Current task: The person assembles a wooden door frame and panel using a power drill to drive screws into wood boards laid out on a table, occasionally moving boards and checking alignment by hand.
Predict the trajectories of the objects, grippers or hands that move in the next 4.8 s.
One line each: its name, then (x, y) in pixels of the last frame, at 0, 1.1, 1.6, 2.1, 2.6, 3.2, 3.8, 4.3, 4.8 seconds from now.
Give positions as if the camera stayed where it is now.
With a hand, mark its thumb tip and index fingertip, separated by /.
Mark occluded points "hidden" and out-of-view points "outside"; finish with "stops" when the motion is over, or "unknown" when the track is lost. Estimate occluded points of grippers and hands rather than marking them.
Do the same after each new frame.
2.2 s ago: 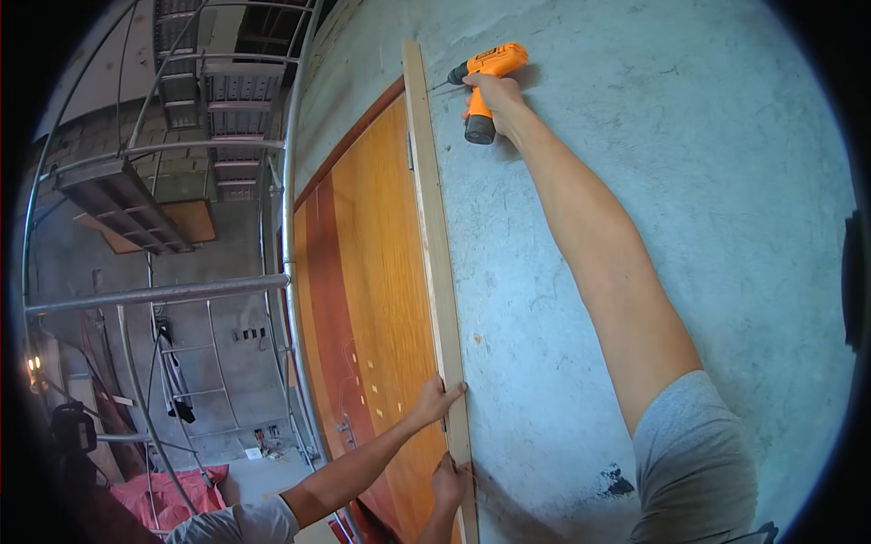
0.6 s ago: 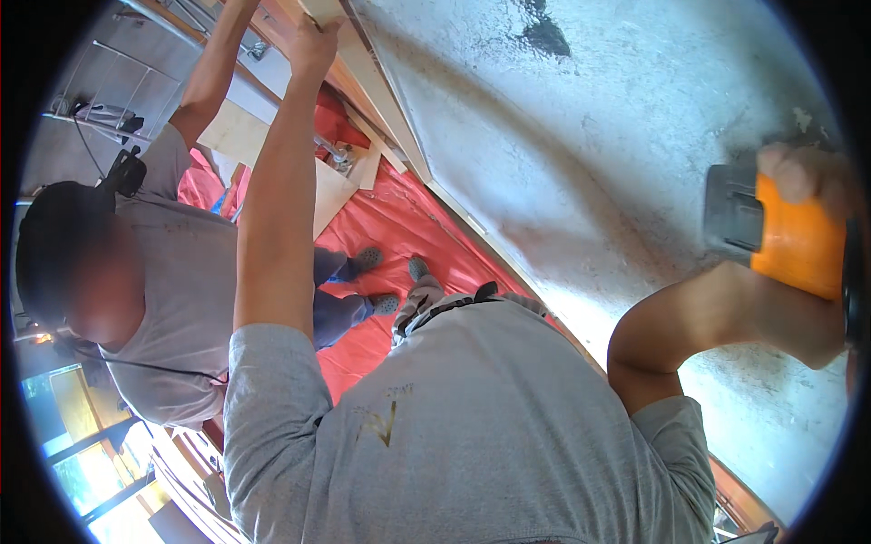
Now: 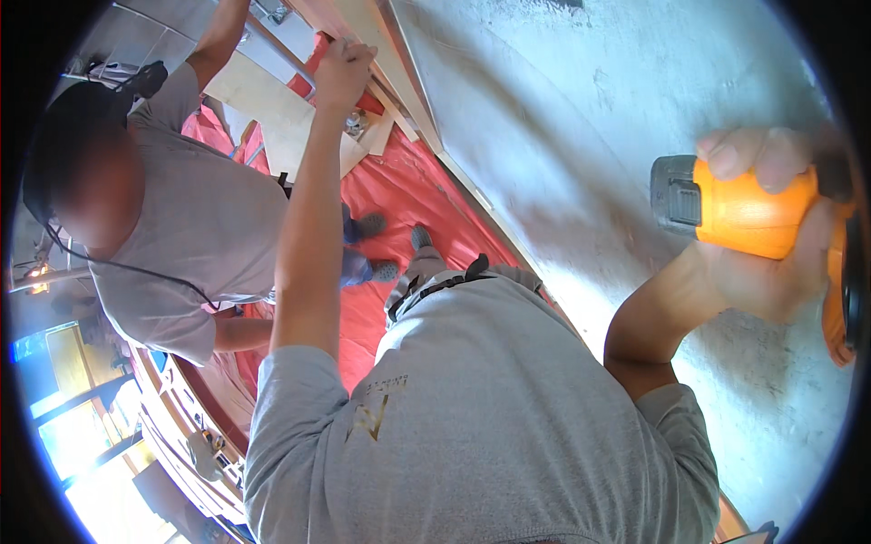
orange cordless drill: (769, 211) (613, 319) (612, 311) (609, 198) hidden hidden (429, 114) (429, 114) hidden
left hand: (373, 51)/(356, 39) (461, 264)/(475, 245) (423, 299)/(431, 289) (414, 325)/(418, 313) (393, 330)/(394, 320) (406, 324)/(408, 319) (389, 349)/(391, 343) (409, 382)/(407, 373) (432, 345)/(433, 335)
right hand: (812, 220)/(784, 153) (566, 358)/(569, 333) (572, 365)/(577, 349) (556, 253)/(560, 233) (484, 213)/(481, 202) (556, 333)/(554, 330) (549, 361)/(551, 360) (570, 326)/(571, 329) (562, 395)/(565, 393)

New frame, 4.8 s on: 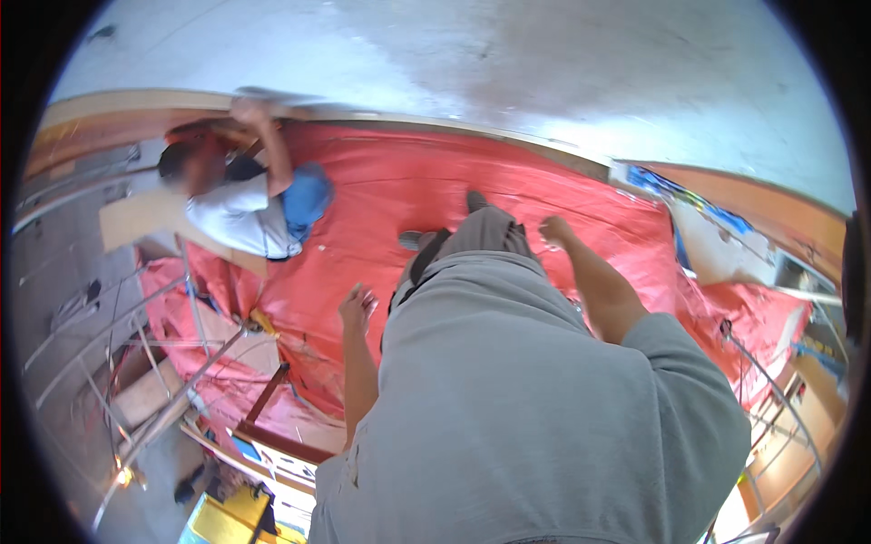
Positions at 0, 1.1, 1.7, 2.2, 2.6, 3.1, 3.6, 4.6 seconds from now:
left hand: (364, 288)/(364, 279) (413, 334)/(413, 325) (408, 323)/(409, 313) (409, 327)/(410, 316) (401, 324)/(401, 314) (407, 327)/(408, 317) (413, 328)/(414, 320) (416, 326)/(413, 319)
right hand: (543, 239)/(544, 236) (537, 201)/(538, 201) (534, 202)/(526, 194) (543, 210)/(537, 204) (538, 211)/(531, 206) (538, 205)/(531, 197) (533, 207)/(522, 198) (535, 209)/(523, 202)

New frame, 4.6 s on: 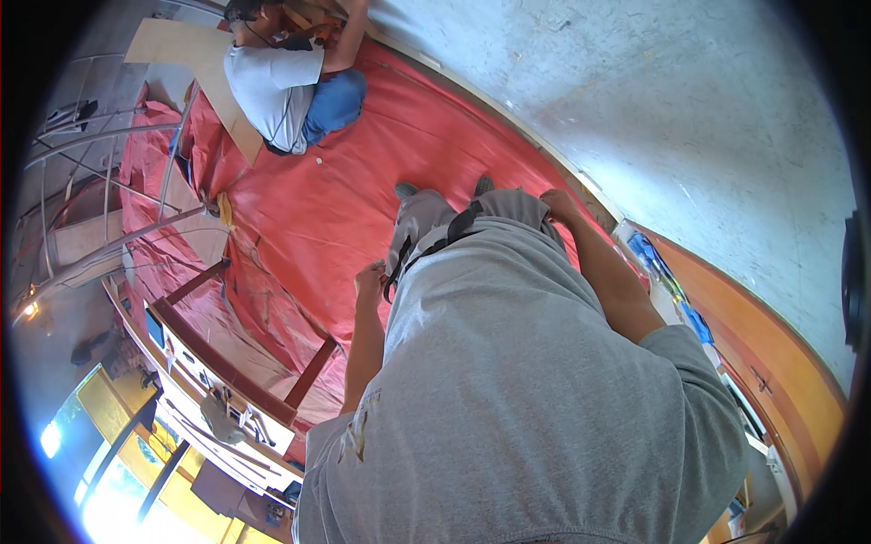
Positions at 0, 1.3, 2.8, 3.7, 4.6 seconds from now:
left hand: (383, 268)/(383, 260) (391, 268)/(382, 260) (438, 329)/(439, 327) (430, 342)/(433, 340) (438, 336)/(442, 335)
right hand: (547, 218)/(539, 206) (558, 211)/(557, 206) (513, 224)/(515, 226) (520, 241)/(516, 231) (498, 209)/(505, 206)

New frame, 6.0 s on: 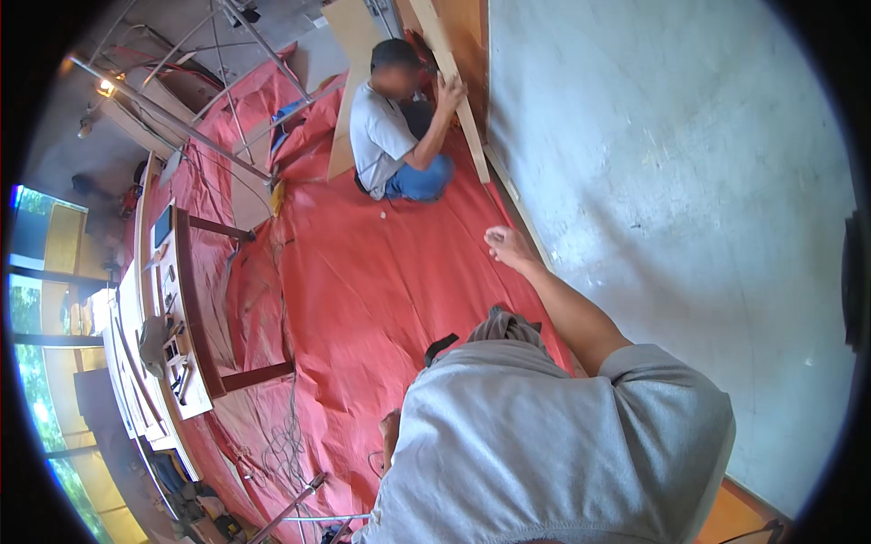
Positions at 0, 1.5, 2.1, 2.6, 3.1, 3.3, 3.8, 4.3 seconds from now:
long pale wooden board: (444, 61) (396, 68) (362, 144) (327, 261) (340, 302) (320, 328) (256, 435) (204, 485)
left hand: (396, 407)/(400, 411) (355, 276)/(349, 259) (319, 350)/(350, 375) (296, 400)/(318, 428) (276, 398)/(287, 425) (254, 402)/(265, 425) (236, 431)/(250, 444) (205, 471)/(217, 483)
right hand: (486, 237)/(486, 235) (389, 178)/(392, 159) (355, 356)/(353, 338) (286, 402)/(265, 339) (648, 493)/(703, 349) (406, 353)/(428, 242) (264, 408)/(241, 326) (197, 504)/(158, 461)

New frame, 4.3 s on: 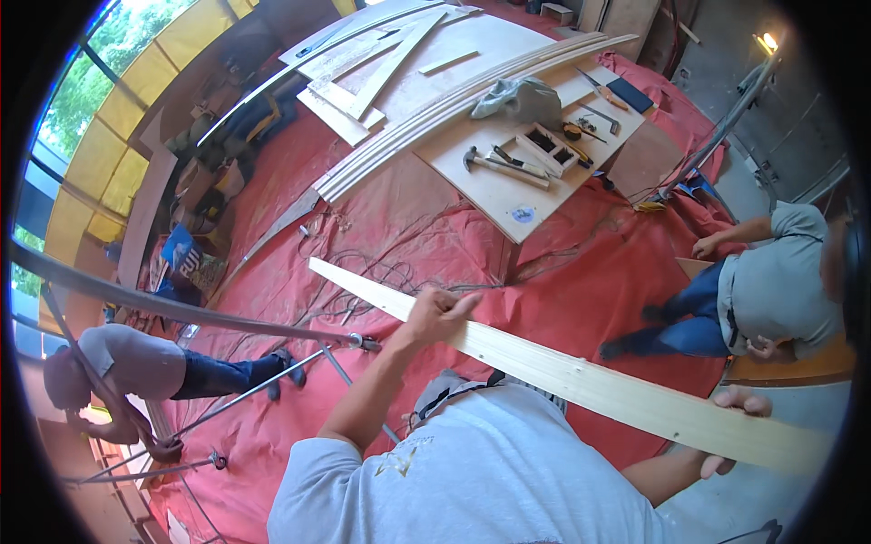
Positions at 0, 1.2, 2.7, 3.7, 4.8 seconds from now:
long pale wooden board: (551, 371) (258, 125) (279, 65) (265, 43) (298, 48)
left hand: (478, 298)/(453, 322) (266, 141)/(266, 156) (223, 143)/(220, 156) (258, 100)/(252, 114) (307, 71)/(314, 69)
right hand: (698, 486)/(756, 406) (270, 153)/(274, 119) (235, 104)/(246, 89) (290, 78)/(294, 81) (275, 126)/(279, 131)

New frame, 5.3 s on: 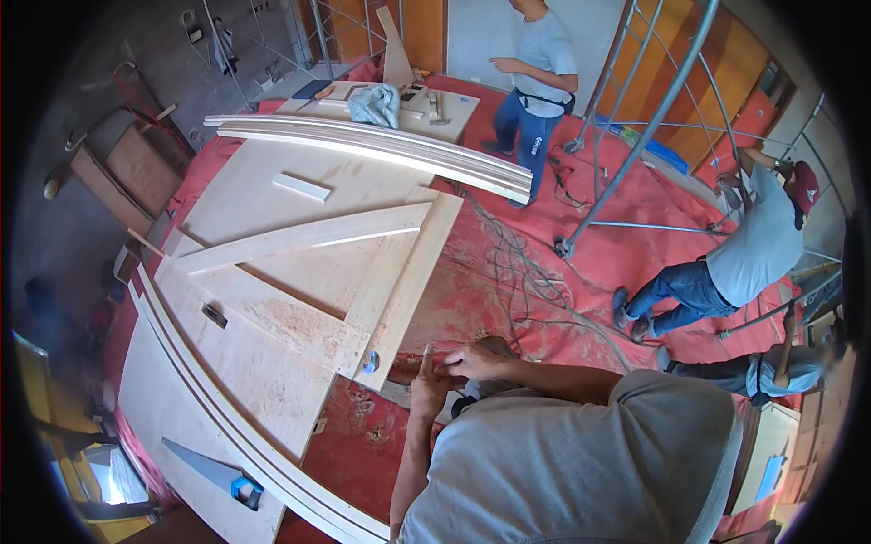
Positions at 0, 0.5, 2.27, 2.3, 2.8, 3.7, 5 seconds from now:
orange cordless drill: hidden hidden hidden hidden hidden (431, 17) (460, 59)
triangular wooden jig: (310, 272) (322, 265) (320, 286) (321, 288) (322, 276) (316, 278) (326, 307)
left hand: (449, 375)/(427, 348) (390, 314)/(365, 308) (395, 305)/(359, 306) (396, 306)/(360, 307) (353, 323)/(343, 328) (338, 381)/(346, 380) (355, 399)/(355, 411)
right hand: (447, 373)/(443, 370) (442, 188)/(441, 193) (419, 207)/(423, 214) (421, 213)/(425, 219) (417, 224)/(412, 220) (420, 261)/(409, 246) (469, 79)/(468, 61)

